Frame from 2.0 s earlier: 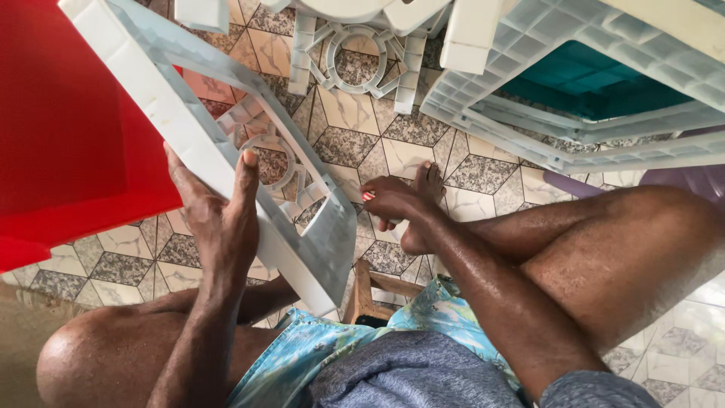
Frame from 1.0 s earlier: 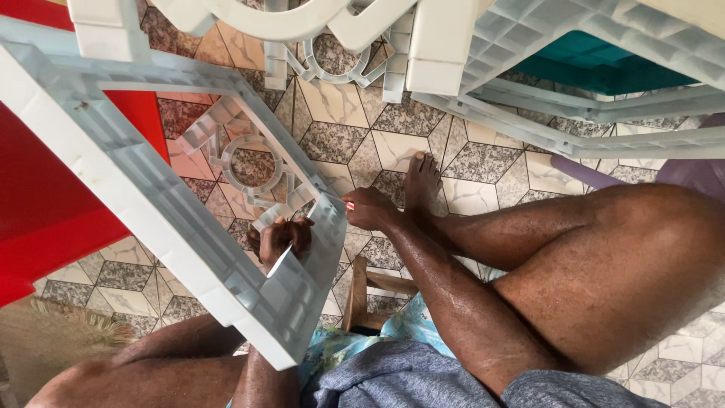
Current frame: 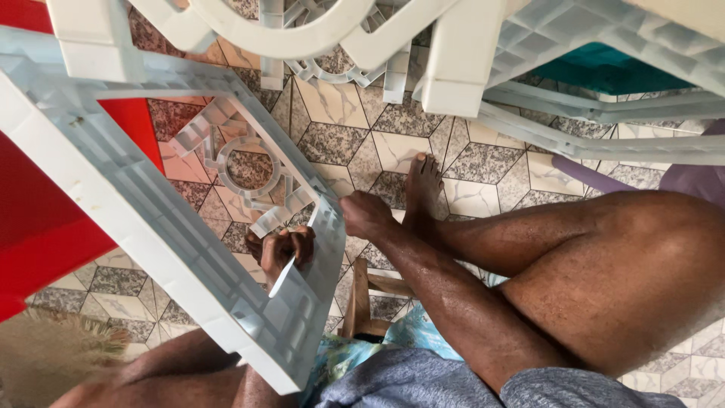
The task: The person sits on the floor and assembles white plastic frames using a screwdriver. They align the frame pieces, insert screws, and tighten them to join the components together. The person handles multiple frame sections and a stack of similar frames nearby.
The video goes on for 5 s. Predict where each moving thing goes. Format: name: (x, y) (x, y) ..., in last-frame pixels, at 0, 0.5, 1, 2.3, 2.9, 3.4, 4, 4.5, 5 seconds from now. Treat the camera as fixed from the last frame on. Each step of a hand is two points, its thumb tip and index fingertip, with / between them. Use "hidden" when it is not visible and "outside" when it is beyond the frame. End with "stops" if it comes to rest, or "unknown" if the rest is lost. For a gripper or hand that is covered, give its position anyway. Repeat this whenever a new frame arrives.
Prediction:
white rectangular plastic frame: (176, 204) (172, 199) (176, 202) (179, 198) (176, 202) (181, 214) (202, 223) (203, 220) (218, 198)
screwdriver with red and white handle: (341, 202) (334, 192) (332, 197) (339, 212) (339, 212) (334, 204) (335, 211) (326, 207) (339, 182)
left hand: (282, 236)/(293, 251) (297, 240)/(295, 253) (299, 236)/(295, 254) (318, 233)/(314, 237) (313, 220)/(314, 214) (299, 228)/(319, 207) (323, 224)/(320, 218) (317, 229)/(317, 216) (253, 210)/(264, 197)
right hand: (351, 221)/(349, 218) (349, 213)/(350, 211) (342, 212)/(339, 208) (347, 224)/(327, 207) (347, 221)/(340, 214) (346, 209)/(339, 210) (340, 221)/(343, 219) (337, 219)/(341, 215) (353, 193)/(349, 191)

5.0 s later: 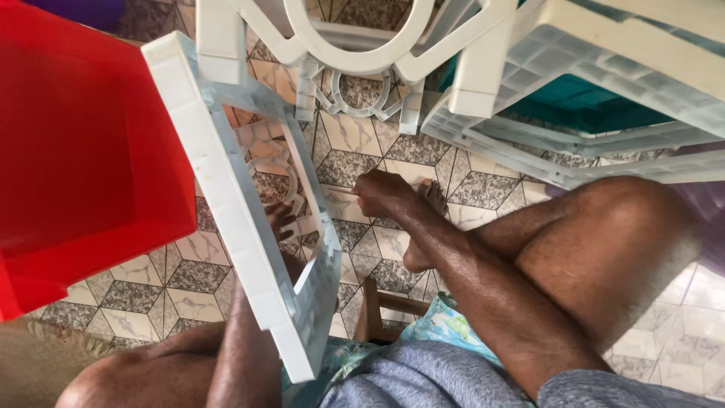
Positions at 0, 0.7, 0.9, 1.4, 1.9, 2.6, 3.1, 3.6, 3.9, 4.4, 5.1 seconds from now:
white rectangular plastic frame: (249, 204) (248, 219) (252, 236) (257, 278) (254, 248) (243, 248) (242, 254) (244, 252) (257, 255) (266, 256) (257, 251)
screwdriver with red and white handle: (355, 192) (373, 223) (368, 219) (360, 192) (357, 179) (343, 172) (338, 171) (332, 171) (324, 166) stops
left hand: (280, 214)/(287, 206) (218, 190)/(243, 206) (218, 217)/(248, 231) (174, 273)/(262, 277) (304, 206)/(289, 193) (317, 197)/(307, 174) (311, 200)/(308, 185) (313, 197)/(306, 182) (310, 198)/(310, 183) (314, 195)/(301, 174) (318, 197)/(303, 167)
right hand: (367, 201)/(363, 200) (420, 291)/(381, 245) (417, 276)/(379, 236) (373, 200)/(360, 191) (370, 193)/(362, 188) (346, 180)/(341, 179) (345, 179)/(340, 179) (350, 181)/(341, 179) (338, 187)/(338, 183) (340, 175)/(333, 175) (338, 183)/(337, 179)

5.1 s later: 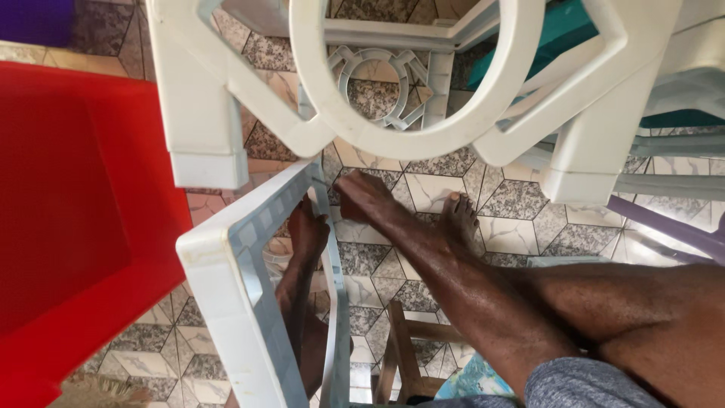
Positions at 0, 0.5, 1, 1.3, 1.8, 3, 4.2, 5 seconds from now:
white rectangular plastic frame: (263, 289) (255, 285) (246, 289) (250, 291) (256, 289) (265, 292) (279, 356) (311, 379)
screwdriver with red and white handle: (334, 186) (355, 192) (362, 194) (364, 200) (364, 192) hidden (384, 226) (439, 289)
left hand: (326, 218)/(306, 186) (331, 216)/(317, 189) (334, 216)/(320, 203) (331, 218)/(318, 194) (335, 220)/(319, 195) (342, 192)/(335, 179) (170, 317)/(275, 285) (192, 346)/(289, 290)
right hand: (349, 204)/(347, 199) (357, 205)/(348, 190) (365, 201)/(357, 192) (394, 171)/(375, 175) (381, 186)/(375, 165) (361, 185)/(355, 182) (395, 251)/(376, 231) (476, 339)/(466, 290)

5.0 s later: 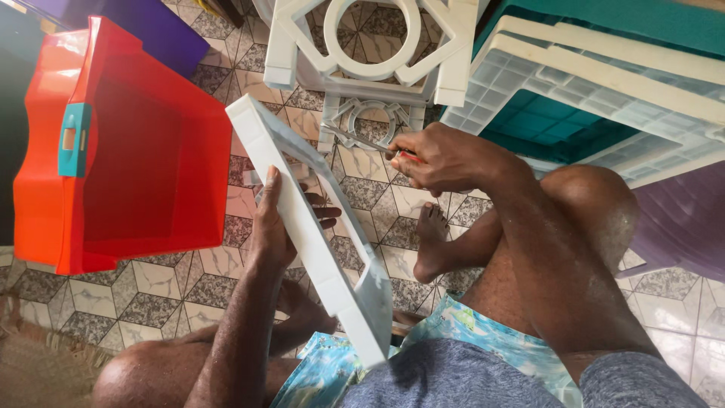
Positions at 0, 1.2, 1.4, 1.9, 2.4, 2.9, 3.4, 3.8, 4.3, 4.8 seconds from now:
white rectangular plastic frame: (315, 232) (259, 242) (269, 256) (311, 257) (320, 261) (301, 244) (305, 200) (314, 200) (301, 193) (309, 191)
screwdriver with red and white handle: (379, 148) (357, 154) (351, 168) (315, 257) (314, 250) (346, 203) (403, 125) (409, 141) (386, 131) (385, 79)
left hand: (269, 175)/(310, 187) (177, 223)/(235, 217) (210, 224)/(260, 226) (303, 235)/(295, 221) (305, 245)/(317, 224) (190, 244)/(222, 241) (183, 242)/(196, 222) (214, 215)/(213, 207) (259, 189)/(251, 180) (288, 176)/(278, 167)
right hand: (392, 164)/(394, 162) (363, 182)/(375, 177) (344, 190)/(348, 177) (329, 250)/(299, 212) (336, 221)/(306, 209) (367, 186)/(355, 160) (393, 148)/(409, 117) (399, 166)/(414, 131) (370, 155)/(381, 102) (376, 126)/(381, 84)

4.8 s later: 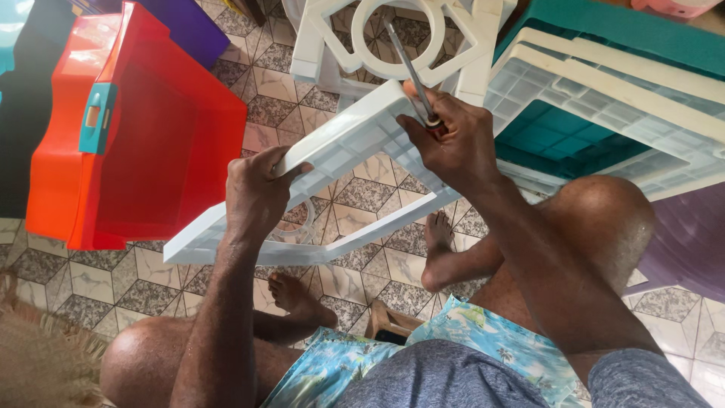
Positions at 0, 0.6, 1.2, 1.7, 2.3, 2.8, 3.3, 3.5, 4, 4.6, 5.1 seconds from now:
white rectangular plastic frame: (328, 181) (338, 174) (368, 181) (418, 175) (517, 149) (560, 160) (582, 172) (587, 171) (586, 179) (586, 168) (579, 177)
screwdriver with red and white handle: (415, 79) (429, 83) (466, 93) (557, 52) (692, 63) outside (720, 126) (719, 132) (716, 139) (697, 154) (694, 169)
left hand: (308, 165)/(300, 156) (301, 157)/(293, 145) (256, 164)/(255, 158) (300, 171)/(299, 160) (385, 144)/(379, 140) (429, 141)/(416, 149) (445, 158)/(442, 153) (454, 160)/(447, 153) (464, 147)/(457, 135) (457, 131)/(447, 131) (460, 139)/(464, 121)
right hand: (401, 124)/(410, 84) (408, 130)/(422, 91) (469, 134)/(470, 110) (541, 112)/(549, 85) (653, 112)/(684, 84) (698, 136)/(720, 114) (680, 157)/(706, 137) (678, 163)/(703, 140) (674, 170)/(700, 150) (670, 168)/(696, 152) (676, 172)/(695, 160)

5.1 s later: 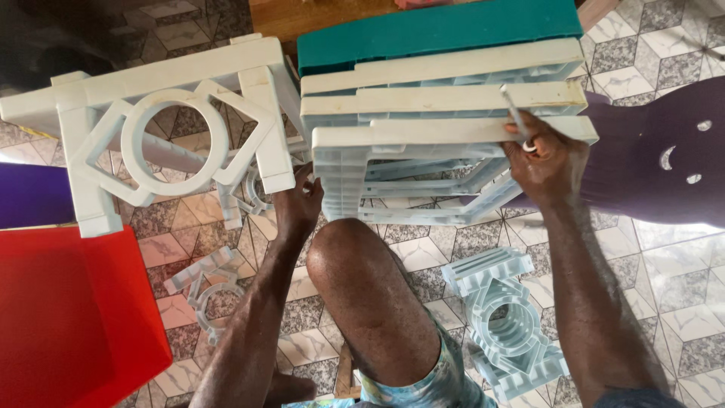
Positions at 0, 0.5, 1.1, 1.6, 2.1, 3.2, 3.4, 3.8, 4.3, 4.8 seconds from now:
white rectangular plastic frame: (436, 168) (423, 168) (434, 184) (436, 185) (435, 162) (454, 141) stops
screwdriver with red and white handle: (519, 122) (527, 176) (507, 229) (528, 222) (588, 218) (527, 203) (447, 234) (191, 299) (199, 291) (210, 288)
purple plastic chair: (646, 153) (646, 153) (646, 153) (647, 157) (652, 147) (615, 156) stops
left hand: (320, 182)/(314, 164) (331, 182)/(305, 166) (329, 176)/(320, 173) (324, 174)/(324, 176) (331, 178)/(322, 176) (324, 204)/(312, 207) (299, 240)/(295, 248) (274, 288)/(273, 296) (266, 304)/(265, 309) (271, 311)/(258, 316)
right hand: (507, 131)/(515, 114) (508, 158)/(514, 150) (533, 204)/(523, 211) (555, 198)/(540, 204) (598, 189)/(584, 195) (515, 194)/(498, 189) (463, 213)/(433, 210) (208, 306)/(244, 282) (206, 297)/(235, 279) (215, 292)/(238, 277)

